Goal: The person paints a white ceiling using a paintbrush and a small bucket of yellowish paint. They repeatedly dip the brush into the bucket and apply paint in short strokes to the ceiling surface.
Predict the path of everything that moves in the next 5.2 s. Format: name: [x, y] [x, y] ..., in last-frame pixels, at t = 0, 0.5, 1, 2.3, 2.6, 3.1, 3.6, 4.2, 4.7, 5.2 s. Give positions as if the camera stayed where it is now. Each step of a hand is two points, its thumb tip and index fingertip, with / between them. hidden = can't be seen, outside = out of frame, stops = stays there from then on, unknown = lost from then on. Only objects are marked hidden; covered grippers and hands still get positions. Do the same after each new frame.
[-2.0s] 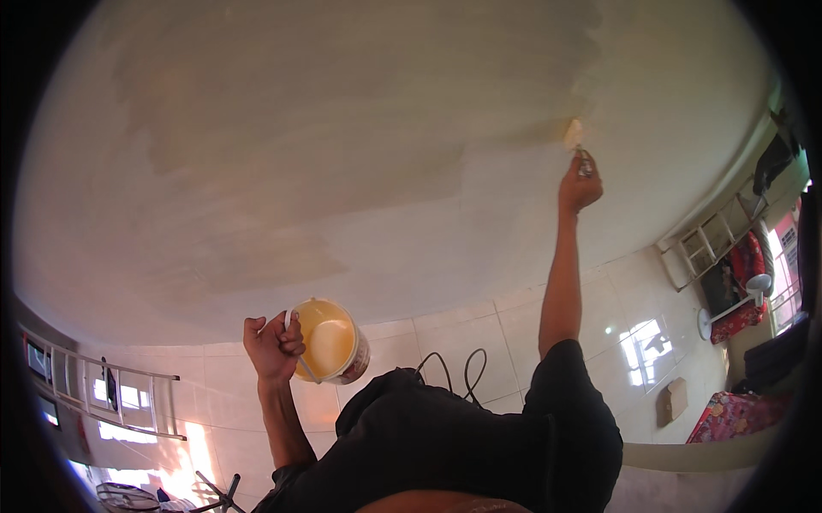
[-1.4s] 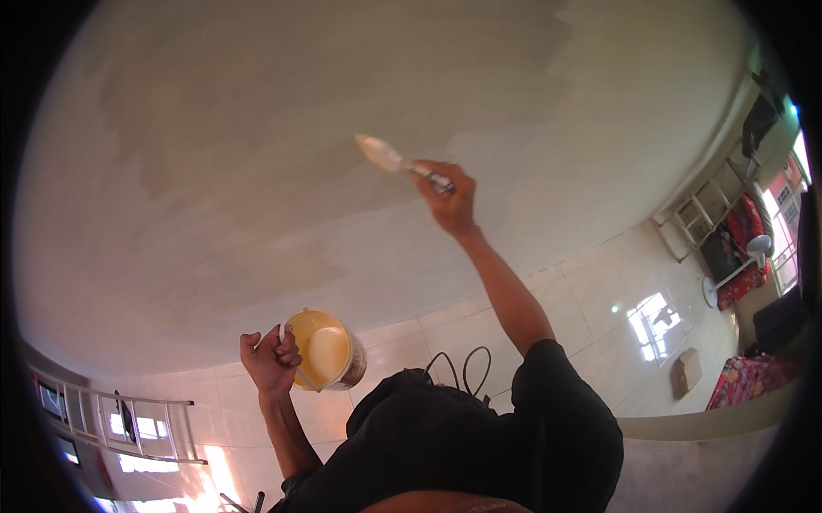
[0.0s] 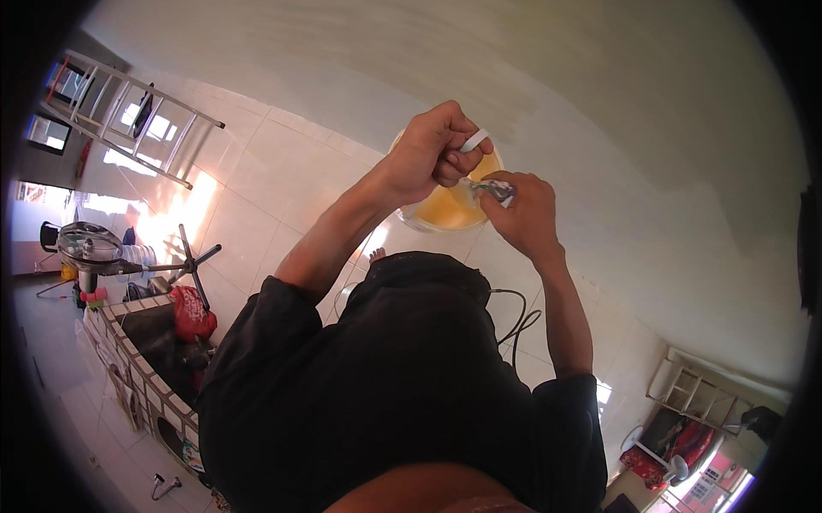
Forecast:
small plastic paint bucket: [446, 190] [444, 198] [483, 201] [489, 211] [494, 213] [485, 211] [486, 212] [480, 210] stops
paintbrush with patterned handle: [478, 190] [467, 190] [474, 184] [489, 193] [538, 217] [704, 244] [715, 255] [710, 244] [696, 206] [545, 209]
left hand: [461, 121]/[489, 149] [464, 125]/[492, 158] [454, 126]/[489, 164] [464, 126]/[494, 163] [453, 117]/[488, 154] [446, 122]/[475, 153] [437, 121]/[471, 152] [427, 123]/[461, 153] [428, 128]/[459, 158] [440, 141]/[476, 170]
right hand: [489, 195]/[491, 186] [472, 198]/[475, 194] [483, 210]/[486, 198] [494, 205]/[498, 190] [554, 236]/[560, 221] [701, 261]/[705, 256] [710, 258]/[713, 259] [708, 258]/[710, 257] [687, 211]/[696, 214] [559, 224]/[565, 213]

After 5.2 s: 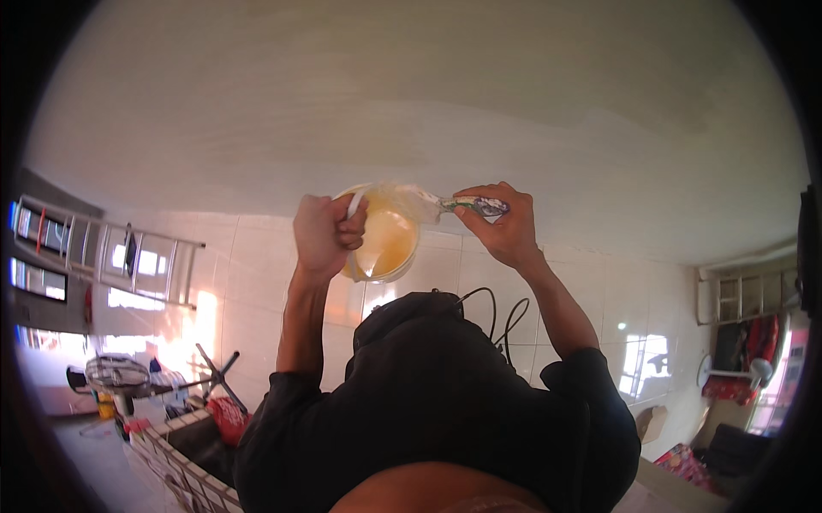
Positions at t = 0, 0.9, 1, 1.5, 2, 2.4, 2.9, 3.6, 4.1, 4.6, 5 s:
small plastic paint bucket: [379, 235] [369, 246] [368, 245] [363, 240] [369, 239] [376, 240] [383, 241] [399, 240] [408, 243] [405, 239] [401, 240]
paintbrush with patterned handle: [439, 205] [396, 233] [398, 231] [392, 223] [390, 216] [397, 235] [401, 215] [626, 157] [673, 171] [545, 124] [674, 175]
left hand: [322, 197]/[368, 204] [342, 196]/[388, 204] [341, 196]/[387, 205] [323, 186]/[368, 201] [325, 189]/[365, 201] [326, 190]/[369, 201] [324, 192]/[367, 202] [311, 192]/[354, 198] stops
right hand: [459, 211]/[460, 199] [400, 237]/[405, 235] [402, 235]/[406, 231] [395, 230]/[400, 221] [399, 231]/[399, 218] [408, 246]/[408, 230] [413, 230]/[413, 217] [634, 175]/[636, 167] [669, 175]/[672, 174] [555, 143]/[563, 132] [672, 179]/[674, 178]

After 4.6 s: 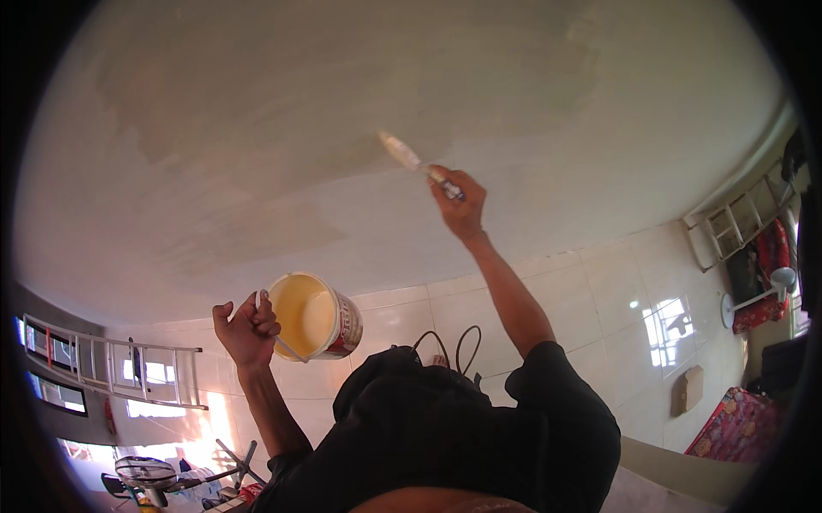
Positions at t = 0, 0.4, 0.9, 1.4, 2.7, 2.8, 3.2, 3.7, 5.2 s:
small plastic paint bucket: [316, 318] [315, 319] [310, 317] [285, 326] [268, 319] [267, 319] [280, 319] [332, 318] [359, 312]
paintbrush with patterned handle: [421, 167] [594, 151] [386, 176] [316, 295] [306, 317] [304, 322] [309, 303] [349, 312] [569, 161]
left hand: [227, 299]/[260, 297] [231, 302]/[265, 297] [235, 298]/[265, 298] [243, 297]/[270, 300] [245, 291]/[278, 295] [245, 291]/[278, 296] [254, 291]/[289, 294] [277, 292]/[314, 291] [263, 293]/[302, 290]
right hand: [438, 180]/[441, 167] [592, 156]/[595, 154] [396, 195]/[400, 181] [328, 293]/[326, 281] [308, 322]/[308, 313] [305, 327]/[308, 319] [316, 312]/[311, 302] [351, 316]/[350, 306] [579, 172]/[581, 167]

